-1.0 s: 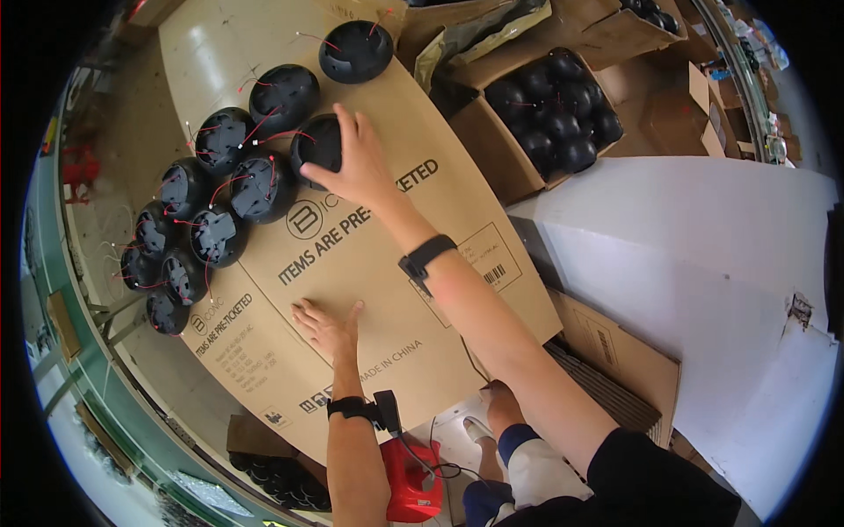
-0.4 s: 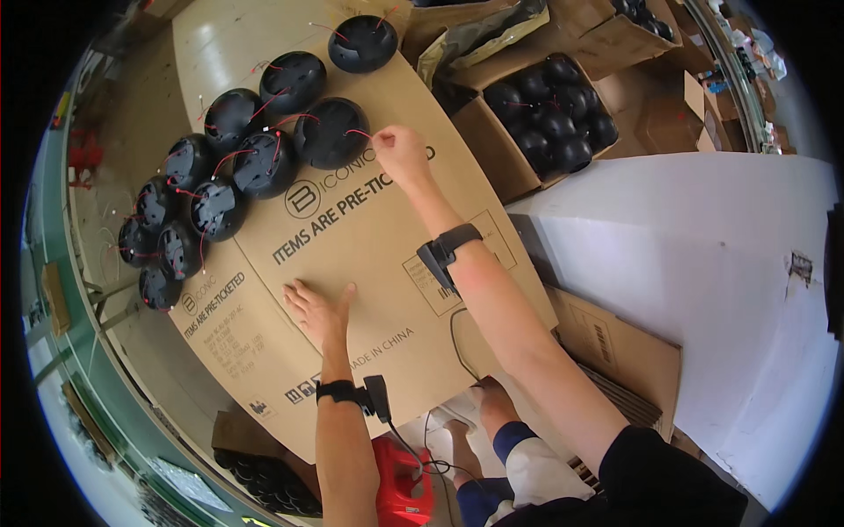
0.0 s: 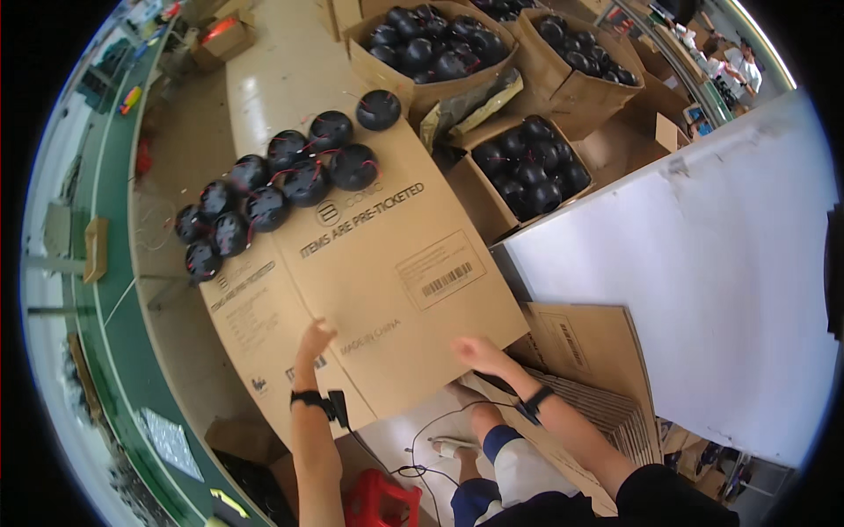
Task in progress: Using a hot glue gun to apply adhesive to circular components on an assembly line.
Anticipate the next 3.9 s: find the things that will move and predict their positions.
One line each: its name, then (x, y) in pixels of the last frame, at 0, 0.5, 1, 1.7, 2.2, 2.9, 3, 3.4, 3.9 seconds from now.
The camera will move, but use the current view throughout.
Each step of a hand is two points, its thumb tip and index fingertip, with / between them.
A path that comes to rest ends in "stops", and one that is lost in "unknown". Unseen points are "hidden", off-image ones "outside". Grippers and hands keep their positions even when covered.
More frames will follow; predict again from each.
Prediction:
left hand: (338, 335)/(328, 322) (408, 490)/(402, 485) outside/(445, 526) outside (484, 516)/(491, 518) outside outside outside outside
right hand: (457, 351)/(455, 350) (455, 320)/(460, 320) (374, 192)/(376, 172) (409, 185)/(409, 170) (423, 438)/(420, 437) outside outside outside outside

